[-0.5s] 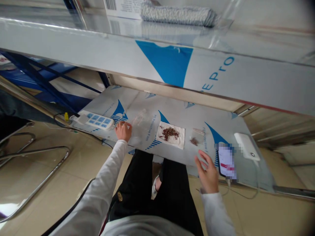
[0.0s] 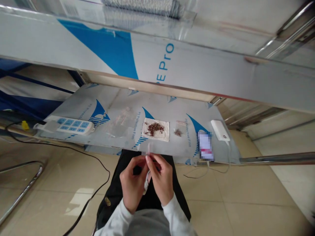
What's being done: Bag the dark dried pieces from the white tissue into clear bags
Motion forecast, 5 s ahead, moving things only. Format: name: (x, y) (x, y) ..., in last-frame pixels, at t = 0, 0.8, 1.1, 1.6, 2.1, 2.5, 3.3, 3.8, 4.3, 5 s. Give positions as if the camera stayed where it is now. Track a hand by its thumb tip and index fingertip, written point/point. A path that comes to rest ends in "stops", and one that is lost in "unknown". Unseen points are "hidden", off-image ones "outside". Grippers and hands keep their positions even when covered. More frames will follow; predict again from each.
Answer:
small clear zip bag: (149, 154) (147, 164) (143, 166) (148, 167) (141, 164) (140, 165) (143, 157) (145, 156) (145, 163) (137, 159)
left hand: (147, 161)/(144, 158) (152, 170)/(149, 177) (151, 175)/(149, 184) (150, 169)/(149, 154) (148, 164)/(143, 161) (146, 165)/(142, 162) (149, 159)/(144, 154) (151, 158)/(147, 152) (152, 164)/(149, 157) (145, 159)/(139, 155)
right hand: (150, 159)/(146, 156) (157, 167)/(154, 159) (155, 170)/(148, 169) (152, 163)/(147, 163) (155, 137)/(154, 136) (153, 135)/(151, 133) (156, 134)/(155, 134) (154, 141)/(153, 138) (144, 163)/(143, 161) (152, 132)/(152, 132)

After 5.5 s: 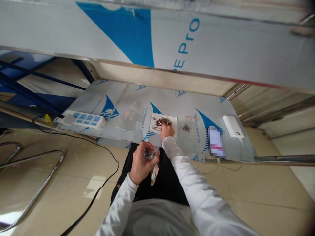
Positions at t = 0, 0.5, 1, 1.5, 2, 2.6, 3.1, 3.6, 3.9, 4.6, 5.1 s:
small clear zip bag: (150, 153) (154, 156) (152, 160) (151, 157) (158, 159) (165, 169) (170, 169) (176, 168) (179, 168) (180, 169) (180, 174)
left hand: (157, 153)/(151, 149) (161, 159)/(157, 152) (162, 160)/(156, 154) (159, 158)/(154, 154) (164, 162)/(160, 153) (159, 156)/(157, 155) (164, 158)/(162, 156) (168, 160)/(166, 159) (170, 161)/(169, 159) (170, 164)/(169, 162) (168, 167)/(168, 163)
right hand: (162, 129)/(160, 127) (164, 153)/(163, 149) (172, 138)/(170, 137) (169, 127)/(168, 129) (158, 165)/(159, 165) (168, 161)/(167, 151) (171, 159)/(168, 159) (174, 159)/(172, 163) (176, 160)/(173, 159) (179, 163)/(177, 163) (179, 171)/(178, 166)

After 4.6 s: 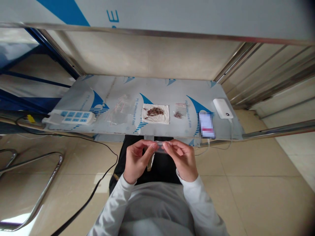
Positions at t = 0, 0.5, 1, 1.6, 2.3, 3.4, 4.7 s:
small clear zip bag: (158, 146) (158, 149) (157, 153) (159, 153) (177, 123) (179, 111) (179, 111)
small clear zip bag: hidden hidden hidden hidden hidden (134, 122) (146, 146)
left hand: (156, 147)/(156, 145) (154, 149)/(154, 146) (158, 153)/(157, 150) (160, 150)/(159, 151) (138, 128)/(143, 131) (134, 119)/(132, 120) (134, 144)/(138, 142)
right hand: (164, 145)/(163, 145) (164, 151)/(163, 147) (165, 153)/(164, 153) (166, 152)/(163, 153) (178, 112)/(177, 113) (156, 134)/(153, 130) (156, 149)/(151, 148)

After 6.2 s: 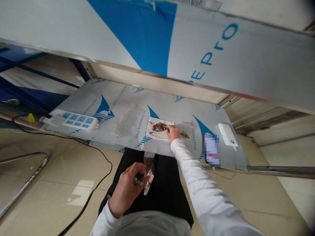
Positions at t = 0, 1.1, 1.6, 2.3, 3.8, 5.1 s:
small clear zip bag: (139, 176) (150, 159) (149, 162) (140, 162) (144, 169) (157, 183)
left hand: (147, 176)/(145, 169) (157, 160)/(154, 153) (155, 162)/(153, 155) (147, 161)/(142, 156) (152, 172)/(147, 160) (156, 177)/(155, 173)
right hand: (169, 130)/(165, 127) (151, 161)/(152, 154) (153, 166)/(149, 159) (154, 135)/(152, 132) (147, 181)/(145, 178) (167, 180)/(164, 177)

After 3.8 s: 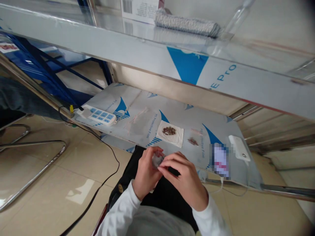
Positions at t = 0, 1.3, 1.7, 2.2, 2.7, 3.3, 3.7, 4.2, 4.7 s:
small clear zip bag: (158, 160) (165, 169) (168, 169) (170, 171) (172, 166) (195, 139) stops
small clear zip bag: hidden hidden hidden hidden hidden hidden (126, 118) (161, 152) (166, 165)
left hand: (164, 164)/(161, 153) (169, 166)/(167, 165) (174, 168)/(173, 167) (180, 171)/(179, 172) unknown
right hand: (161, 168)/(160, 166) (179, 169)/(175, 168) (181, 169)/(179, 168) (184, 171)/(184, 172) (187, 161)/(183, 160) (204, 141)/(210, 138) (185, 170)/(187, 163) (167, 152)/(165, 148) (169, 161)/(167, 161)

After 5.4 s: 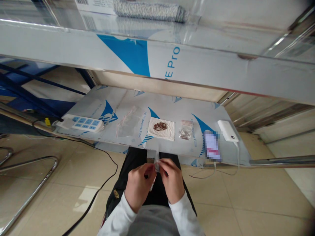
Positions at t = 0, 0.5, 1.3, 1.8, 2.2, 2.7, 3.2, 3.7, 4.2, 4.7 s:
small clear zip bag: (157, 163) (157, 167) (151, 168) (144, 167) (142, 166) (141, 160) (150, 144) (147, 147) (147, 148) (143, 150)
left hand: (155, 168)/(156, 168) (156, 178)/(159, 158) (150, 174)/(153, 164) (149, 167)/(148, 164) (147, 166)/(146, 163) (147, 159)/(145, 157) (156, 142)/(154, 138) (154, 145)/(152, 142) (154, 145)/(151, 142) (149, 146)/(146, 145)
right hand: (162, 166)/(154, 163) (159, 171)/(157, 162) (150, 175)/(147, 170) (161, 133)/(160, 129) (163, 127)/(160, 126) (163, 125)/(162, 124) (152, 139)/(151, 135) (147, 145)/(145, 138) (152, 147)/(150, 139) (165, 130)/(165, 130)

